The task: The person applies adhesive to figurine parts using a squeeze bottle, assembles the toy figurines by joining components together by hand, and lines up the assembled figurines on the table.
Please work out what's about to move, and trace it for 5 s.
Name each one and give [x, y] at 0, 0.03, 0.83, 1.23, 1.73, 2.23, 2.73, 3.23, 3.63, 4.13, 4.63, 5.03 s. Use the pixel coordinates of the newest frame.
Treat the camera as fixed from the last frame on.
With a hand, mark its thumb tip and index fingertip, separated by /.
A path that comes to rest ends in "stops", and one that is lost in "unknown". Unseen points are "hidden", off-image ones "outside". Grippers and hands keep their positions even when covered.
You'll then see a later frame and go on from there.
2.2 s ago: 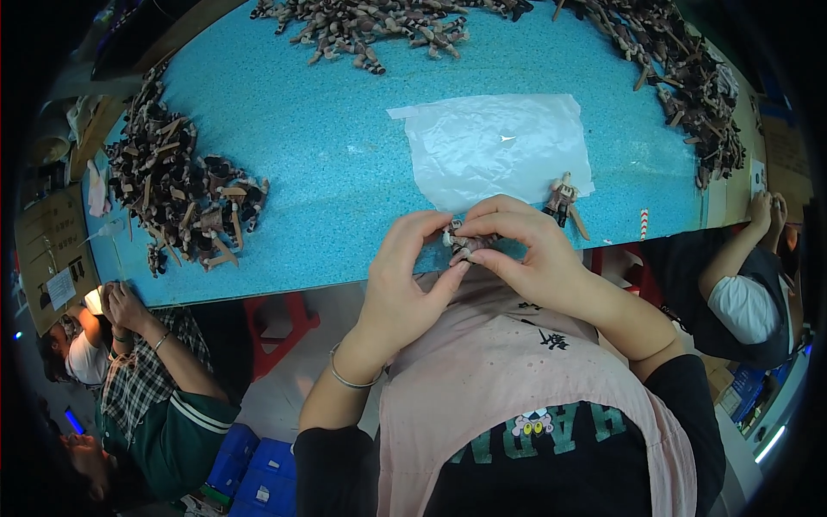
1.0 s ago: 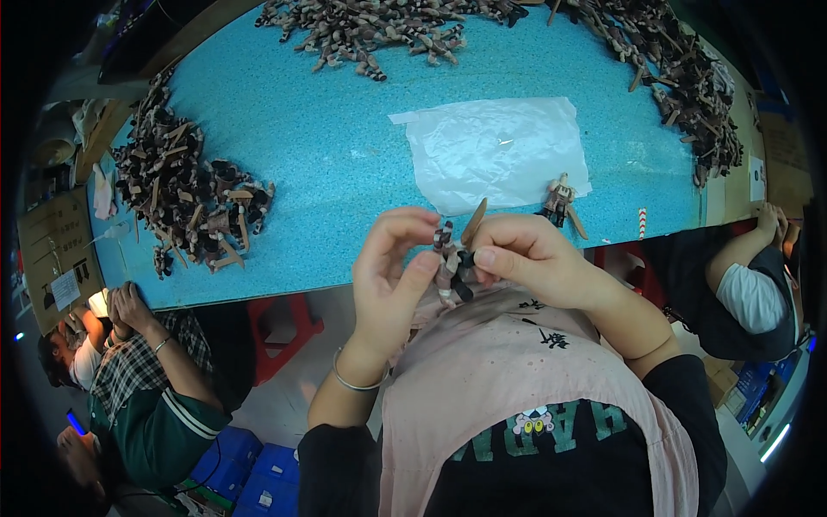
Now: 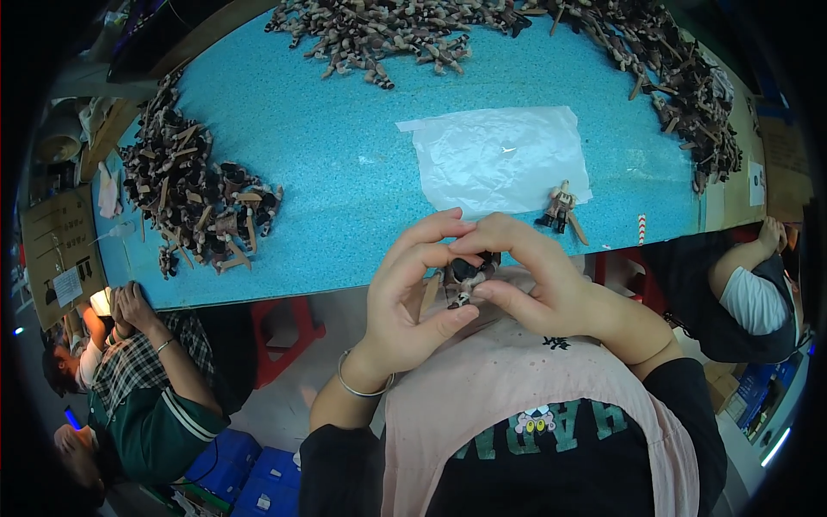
toy figurine with tan sword: [467, 275] [467, 274] [430, 251] [412, 270] [417, 264] [421, 254] [282, 212] [129, 168] hidden hidden hidden hidden
toy figurine with tan sword: [560, 207] [560, 207] [560, 207] [560, 207] [560, 207] [560, 207] [560, 207] [560, 207] [560, 207] [514, 250] [504, 259] [505, 258]
small gray figurine part: hidden hidden hidden [463, 56] [539, 66] [538, 141] [570, 144] [571, 164] [599, 167] [553, 235] [509, 259] [506, 257]
left hand: [480, 318]/[472, 260] [481, 315]/[472, 258] [451, 290]/[433, 244] [425, 318]/[412, 257] [429, 310]/[416, 254] [428, 292]/[420, 243] [302, 228]/[284, 203] [139, 152]/[123, 153] [519, 232]/[554, 179] [509, 275]/[510, 212] [506, 281]/[497, 222] [497, 263]/[498, 238]
right hand: [479, 293]/[458, 252] [479, 291]/[457, 251] [464, 51]/[457, 39] [478, 52]/[454, 46] [539, 65]/[536, 55] [526, 148]/[526, 136] [559, 152]/[559, 143] [575, 167]/[558, 155] [610, 168]/[588, 151] [563, 248]/[551, 225] [521, 275]/[508, 251] [518, 272]/[513, 253]

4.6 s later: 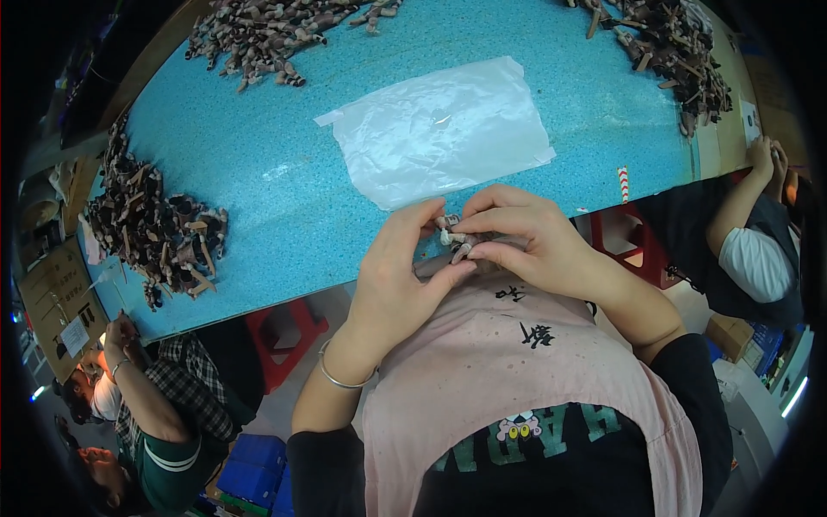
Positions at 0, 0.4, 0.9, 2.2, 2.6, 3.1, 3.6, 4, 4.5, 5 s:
toy figurine with tan sword: [455, 242] [457, 241] [438, 216] [443, 259] [443, 266] [403, 240] [297, 226] [272, 212] [240, 213] [76, 221]
small gray figurine part: [463, 240] [460, 238] [429, 209] [439, 276] [444, 283] [408, 263] [308, 241] [285, 227] [255, 221] hidden
left hand: [465, 264]/[441, 202] [451, 247]/[447, 218] [427, 238]/[416, 215] [450, 309]/[446, 242] [466, 305]/[448, 249] [432, 286]/[404, 236] [335, 259]/[302, 218] [311, 239]/[279, 204] [271, 227]/[244, 203] [79, 206]/[79, 210]
right hand: [479, 256]/[459, 233] [476, 253]/[467, 233] [490, 219]/[482, 198] [461, 281]/[445, 232] [462, 280]/[427, 242] [451, 257]/[431, 203] [440, 233]/[425, 234] [440, 228]/[427, 228] [442, 222]/[431, 225] [433, 223]/[420, 223]

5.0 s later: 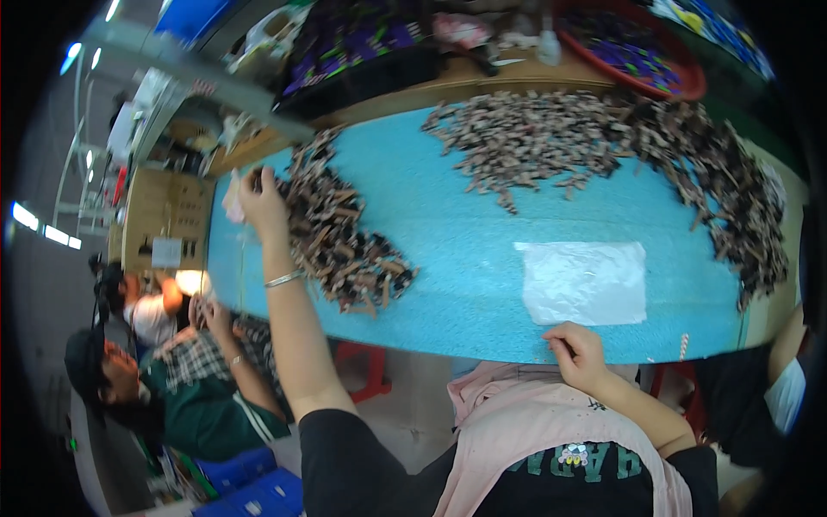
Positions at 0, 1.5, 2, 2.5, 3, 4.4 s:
headless figurine in brown apron: hidden hidden [652, 314] [618, 339] [575, 346] [584, 337]
left hand: [267, 172]/[262, 174] [690, 309]/[714, 286] [638, 334]/[660, 291] [607, 352]/[625, 331] [571, 371]/[591, 336] [570, 362]/[589, 315]
right hand: [553, 342]/[546, 339] [704, 306]/[730, 277] [686, 314]/[713, 271] [673, 326]/[672, 297] [669, 334]/[661, 308] [659, 305]/[671, 276]

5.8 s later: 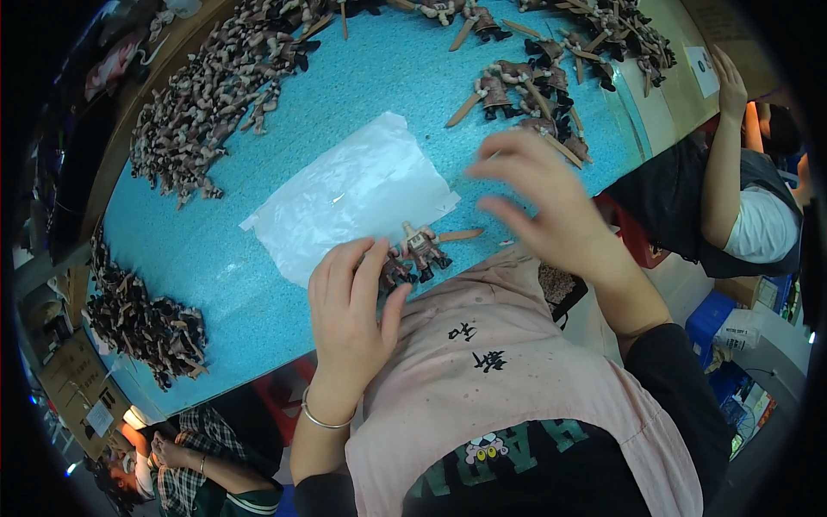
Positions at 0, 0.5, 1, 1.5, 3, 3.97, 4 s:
headless figurine in brown apron: hidden hidden [290, 298] [325, 296] [312, 294] stops
headless figurine in brown apron: [392, 269] [368, 274] [345, 278] stops
headless figurine in brown apron: hidden [541, 118] [471, 214] [459, 225] [461, 227] [421, 241] [421, 241]
headless figurine in brown apron: hidden hidden [571, 144] [571, 144] [527, 196] [464, 219] [463, 220]
left hand: [401, 289]/[386, 241] [494, 100]/[497, 73] [282, 305]/[275, 279] [320, 315]/[310, 310] [466, 258]/[465, 205] [425, 287]/[394, 229] [422, 288]/[389, 230]
right hand: [485, 218]/[473, 182] [557, 133]/[547, 107] [479, 216]/[464, 190] [470, 228]/[463, 203] [541, 220]/[518, 176] [474, 277]/[442, 209] [470, 278]/[436, 212]

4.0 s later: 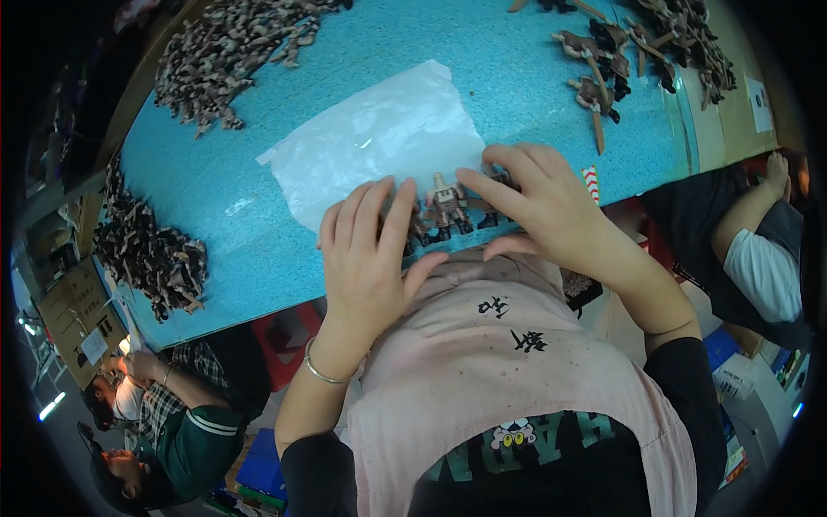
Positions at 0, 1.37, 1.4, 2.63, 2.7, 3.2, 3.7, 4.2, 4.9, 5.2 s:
headless figurine in brown apron: [496, 187] [445, 188] stops
white glue squeeze bottle: hidden hidden hidden [352, 259] [351, 259] [347, 260] [347, 258] [402, 247] stops
left hand: [438, 253]/[413, 185] [243, 257]/[232, 236] [245, 261]/[237, 242] [247, 283]/[250, 267] [248, 283]/[251, 268] [250, 283]/[252, 269] [249, 282]/[252, 267] stops

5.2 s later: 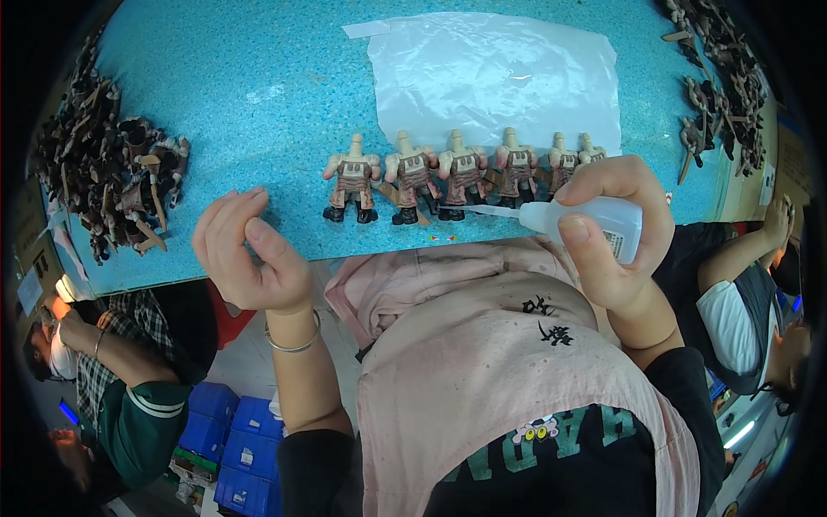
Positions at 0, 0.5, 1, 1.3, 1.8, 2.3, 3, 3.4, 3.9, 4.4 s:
white glue squeeze bottle: [585, 224] [616, 230] [622, 234] [617, 235] [616, 236] [652, 242] [646, 242] [644, 242] [681, 250] [670, 248]
left hand: [250, 215]/[259, 192] [249, 212]/[257, 190] [245, 212]/[256, 190] [244, 213]/[255, 190] [246, 211]/[255, 189] [243, 212]/[250, 189] [239, 209]/[249, 189] [237, 206]/[246, 187] stops
right hand: [546, 222]/[564, 197] [583, 227]/[600, 201] [589, 228]/[608, 207] [581, 230]/[600, 209] [581, 231]/[598, 209] [622, 232]/[640, 215] [617, 230]/[636, 216] [615, 235]/[632, 216] [662, 236]/[673, 225] [647, 234]/[661, 223]

